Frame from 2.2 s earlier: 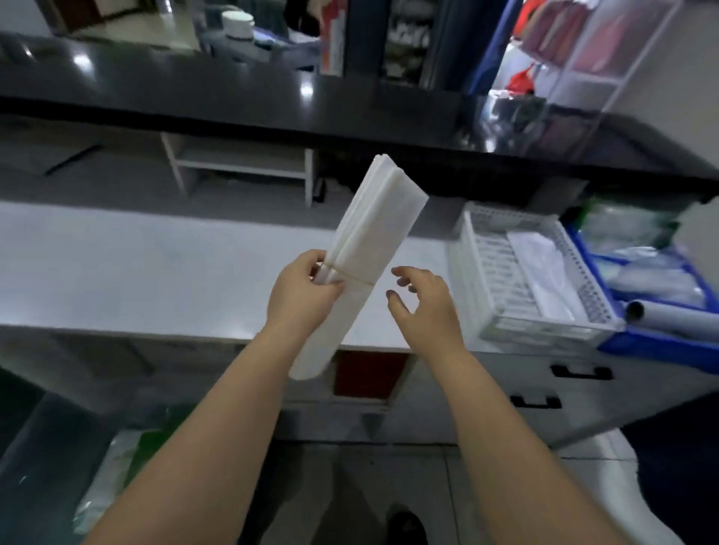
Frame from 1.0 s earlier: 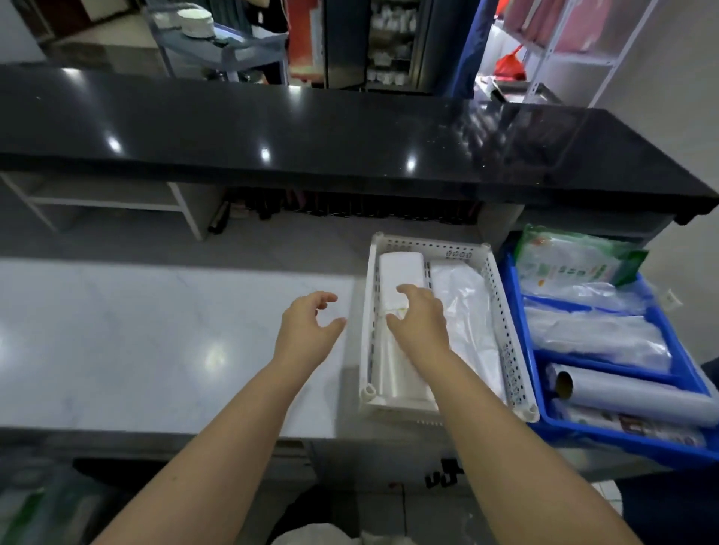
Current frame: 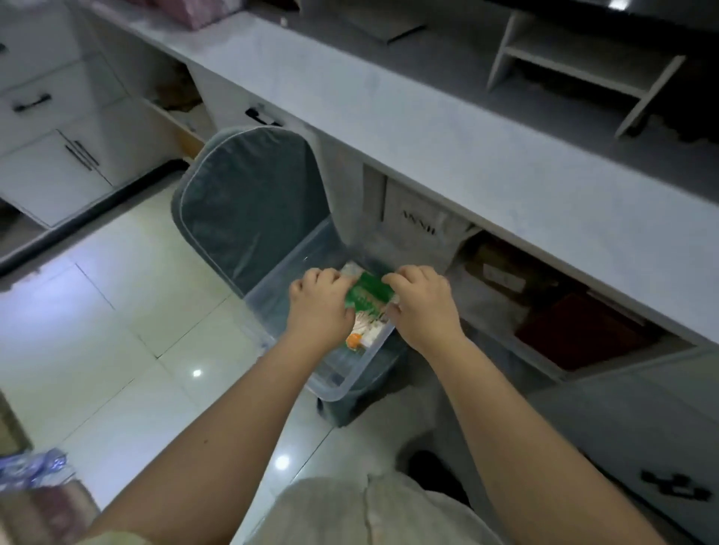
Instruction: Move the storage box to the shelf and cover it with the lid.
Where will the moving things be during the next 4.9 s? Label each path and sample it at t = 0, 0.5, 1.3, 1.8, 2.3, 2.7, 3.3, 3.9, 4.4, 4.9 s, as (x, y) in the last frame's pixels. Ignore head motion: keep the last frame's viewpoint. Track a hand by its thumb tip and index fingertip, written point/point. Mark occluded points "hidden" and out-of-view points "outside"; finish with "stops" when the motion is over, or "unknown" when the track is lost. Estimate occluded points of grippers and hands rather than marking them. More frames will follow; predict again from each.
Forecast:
clear plastic storage box: (328, 315) (328, 315) (332, 307) (357, 337) outside hidden hidden hidden outside outside
left hand: (348, 305)/(352, 277) (294, 308)/(302, 290) (252, 305)/(257, 271) (254, 318)/(294, 301) (459, 515)/(558, 515) outside unknown
right hand: (395, 301)/(388, 279) (346, 322)/(347, 303) (324, 380)/(361, 383) (332, 420)/(359, 418) outside unknown

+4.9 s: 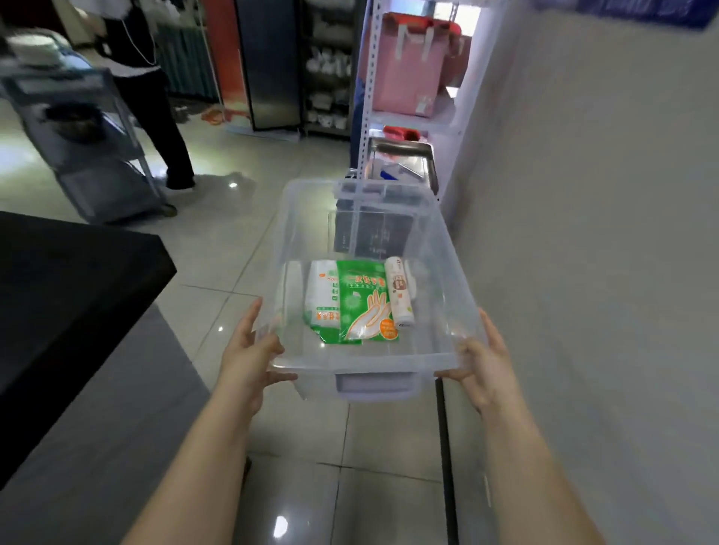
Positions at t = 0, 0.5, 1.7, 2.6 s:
clear plastic storage box: (368, 287) (307, 193) (294, 136) (336, 153)
left hand: (279, 339)/(262, 297) (256, 201)/(244, 180) (256, 116)/(258, 107) (314, 119)/(322, 118)
right hand: (454, 342)/(460, 309) (361, 190)/(369, 175) (303, 122)/(314, 126) (323, 138)/(333, 141)

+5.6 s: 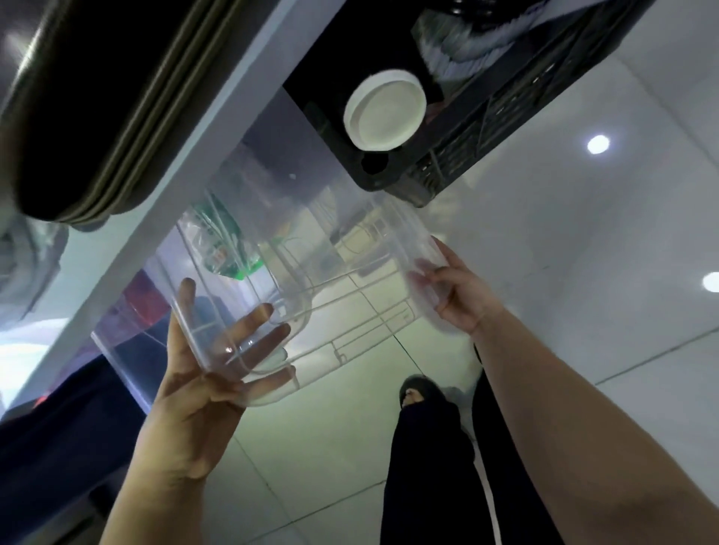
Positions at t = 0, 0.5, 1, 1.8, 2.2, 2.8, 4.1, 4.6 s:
clear plastic storage box: (202, 281) (202, 281) (202, 281) (202, 281) (202, 281) (202, 281) (202, 281) (231, 292)
clear plastic lid: (294, 270) (199, 404) outside outside outside outside outside (61, 432)
right hand: (422, 277)/(423, 242) (434, 355)/(439, 301) (418, 436)/(430, 384) (263, 392)/(263, 321) (256, 358)/(244, 296) (277, 363)/(250, 296) (258, 318)/(264, 271) (259, 349)/(210, 349)

